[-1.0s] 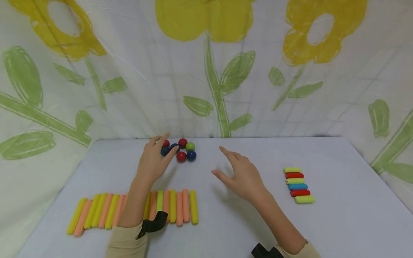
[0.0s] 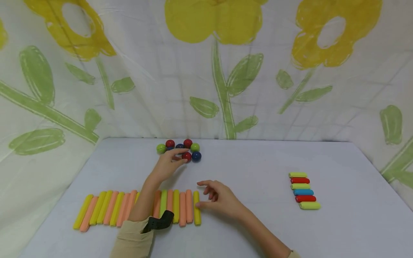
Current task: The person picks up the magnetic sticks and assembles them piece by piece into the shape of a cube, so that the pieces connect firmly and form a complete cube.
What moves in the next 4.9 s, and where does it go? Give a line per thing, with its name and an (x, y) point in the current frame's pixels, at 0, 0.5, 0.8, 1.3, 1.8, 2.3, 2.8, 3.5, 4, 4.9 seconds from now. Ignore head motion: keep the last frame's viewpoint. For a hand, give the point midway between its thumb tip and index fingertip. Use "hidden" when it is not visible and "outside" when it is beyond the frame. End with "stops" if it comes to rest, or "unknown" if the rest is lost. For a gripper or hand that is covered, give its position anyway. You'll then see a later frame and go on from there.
red magnetic ball: (187, 157) (187, 159) (185, 161) (184, 162) (185, 159) (191, 160) (201, 159) (214, 149) (221, 147) (235, 142)
long yellow magnetic stick: (197, 208) (198, 209) (199, 210) (202, 213) (205, 210) (219, 182) (224, 165) (226, 162) (229, 160) (239, 163)
left hand: (185, 155) (186, 160) (185, 162) (184, 161) (185, 158) (191, 158) (200, 157) (213, 147) (212, 144) (197, 154)
right hand: (194, 195) (194, 204) (193, 204) (196, 212) (200, 212) (211, 184) (218, 166) (218, 162) (220, 159) (231, 156)

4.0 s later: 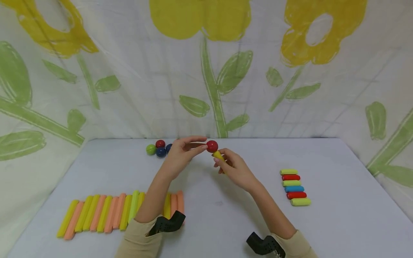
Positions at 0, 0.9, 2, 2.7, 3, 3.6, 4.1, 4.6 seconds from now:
red magnetic ball: (212, 146) (226, 142) (239, 144) (245, 152) (245, 149) (239, 154) stops
long yellow magnetic stick: (220, 159) (231, 162) (230, 162) (225, 158) (225, 155) (221, 155) stops
dark blue magnetic ball: hidden (187, 155) (197, 167) (208, 166) (207, 161) (203, 155) stops
left hand: (203, 143) (188, 154) (196, 166) (205, 164) (204, 158) (200, 154) (199, 156) (189, 161)
right hand: (212, 159) (223, 155) (228, 154) (234, 150) (236, 148) (236, 155) stops

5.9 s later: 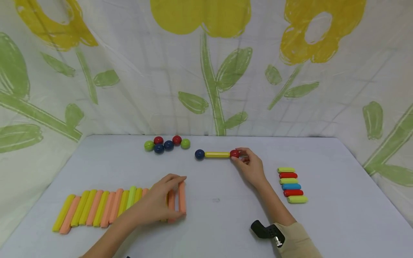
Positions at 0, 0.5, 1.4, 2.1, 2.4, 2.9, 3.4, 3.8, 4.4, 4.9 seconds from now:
red magnetic ball: (235, 154) (235, 155) (235, 154) (237, 157) (238, 161) (232, 183) stops
long yellow magnetic stick: (217, 155) (217, 155) (217, 155) (220, 152) (222, 153) (227, 166) stops
dark blue magnetic ball: (199, 154) (199, 154) (199, 154) (204, 146) (208, 145) (222, 151) stops
long pink magnetic stick: (183, 197) (196, 178) (199, 172) (198, 159) (199, 156) (206, 154) stops
green magnetic ball: (185, 144) (185, 144) (185, 144) (185, 144) (185, 144) (185, 144) (185, 144) (185, 144) (186, 147) (189, 155)
left hand: (184, 195) (196, 178) (200, 173) (192, 165) (191, 162) (191, 157) (193, 153) (184, 142) (187, 147) (189, 155)
right hand: (231, 154) (232, 154) (232, 154) (233, 156) (232, 161) (230, 169) (226, 164) (224, 161) stops

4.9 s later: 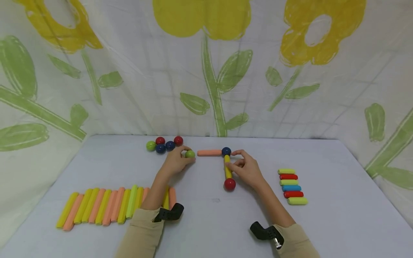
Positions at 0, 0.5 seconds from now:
right hand: (226, 160) (224, 149)

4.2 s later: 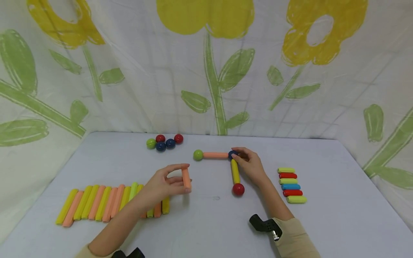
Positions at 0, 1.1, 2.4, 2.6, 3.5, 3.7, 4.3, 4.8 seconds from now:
red magnetic ball: (238, 189) (238, 189) (229, 193) (229, 193) (229, 194) (229, 194) (225, 201) (213, 214)
long yellow magnetic stick: (236, 171) (236, 171) (231, 174) (231, 174) (232, 174) (232, 174) (231, 181) (226, 197)
dark blue magnetic ball: (233, 155) (233, 154) (233, 157) (233, 157) (233, 158) (233, 158) (235, 164) (239, 182)
long pink magnetic stick: (216, 156) (216, 156) (217, 155) (216, 154) (216, 155) (216, 155) (219, 159) (224, 169)
green magnetic ball: (198, 155) (198, 155) (199, 151) (200, 151) (199, 151) (199, 151) (203, 151) (212, 157)
long pink magnetic stick: (187, 178) (197, 173) (194, 167) (194, 167) (194, 167) (194, 167) (195, 167) (198, 169)
dark blue magnetic ball: (161, 146) (161, 146) (161, 146) (161, 146) (161, 146) (163, 150) (171, 157) (176, 160)
left hand: (187, 175) (193, 166) (191, 161) (189, 159) (159, 144) (162, 147) (171, 156) (175, 158)
right hand: (230, 153) (230, 153) (230, 156) (230, 156) (229, 156) (229, 156) (229, 162) (224, 168)

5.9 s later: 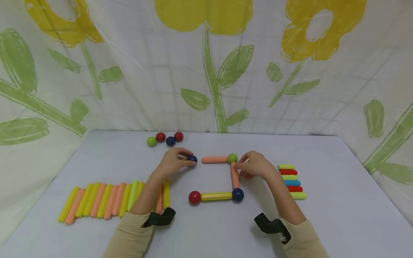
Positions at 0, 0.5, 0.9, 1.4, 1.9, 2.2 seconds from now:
dark blue magnetic ball: (192, 161) (196, 161) (196, 160) (198, 158) (204, 158) (205, 157)
right hand: (234, 166) (222, 159) (223, 160) (223, 160) (229, 158) (229, 159)

